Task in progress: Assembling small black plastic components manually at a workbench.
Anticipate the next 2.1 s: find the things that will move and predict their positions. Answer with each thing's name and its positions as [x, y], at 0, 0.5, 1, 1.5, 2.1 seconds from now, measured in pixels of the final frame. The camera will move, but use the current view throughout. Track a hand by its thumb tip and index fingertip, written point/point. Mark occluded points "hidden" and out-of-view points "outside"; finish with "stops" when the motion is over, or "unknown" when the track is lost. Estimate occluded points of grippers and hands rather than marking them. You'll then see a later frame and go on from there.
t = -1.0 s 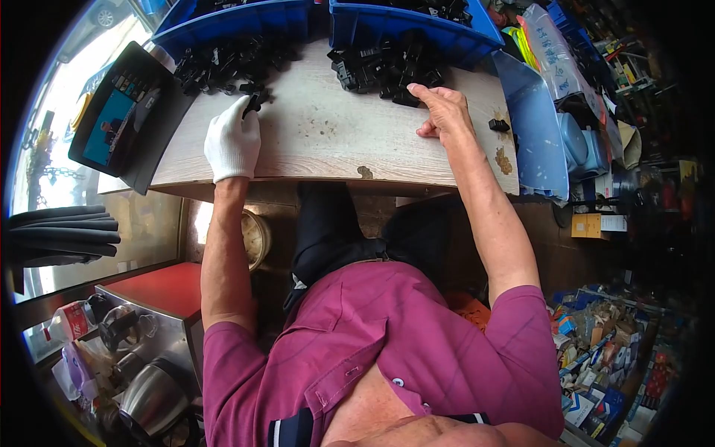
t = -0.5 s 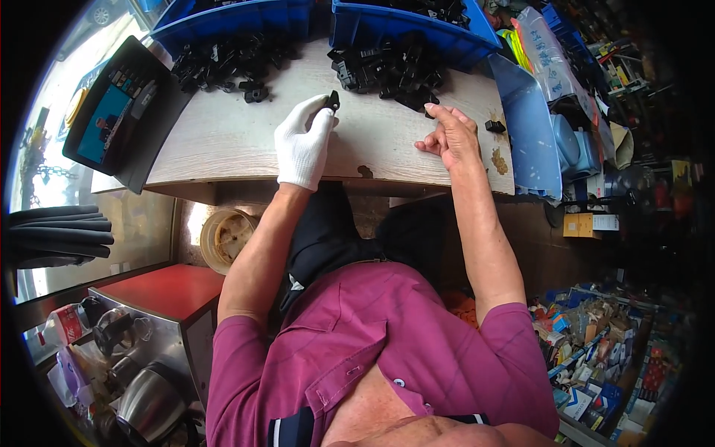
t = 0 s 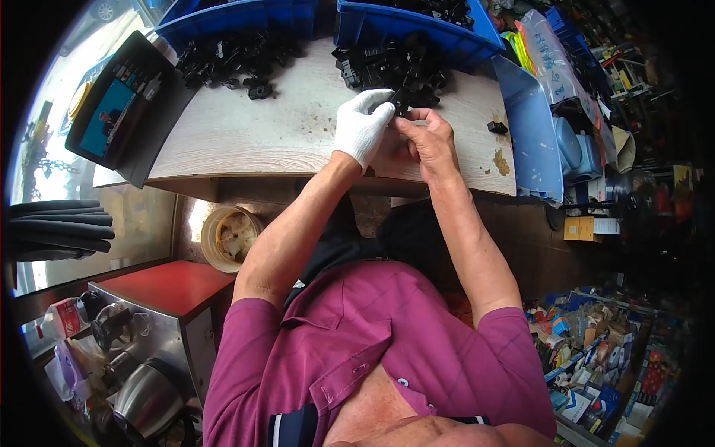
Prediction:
small black plastic insert: [400, 108] [391, 121] [391, 127] [376, 122] [496, 102]
black plastic housing: [408, 115] [398, 120] [396, 127] [385, 124] [498, 106]
small black plastic clip: [260, 92] [260, 92] [260, 92] [260, 92] [284, 98]
left hand: [389, 104]/[389, 92] [379, 121]/[392, 111] [374, 132]/[389, 121] [349, 115]/[354, 95] [275, 96]/[271, 98]
right hand: [396, 116]/[403, 108] [384, 130]/[384, 119] [380, 137]/[381, 125] [379, 131]/[384, 124] [479, 106]/[481, 109]

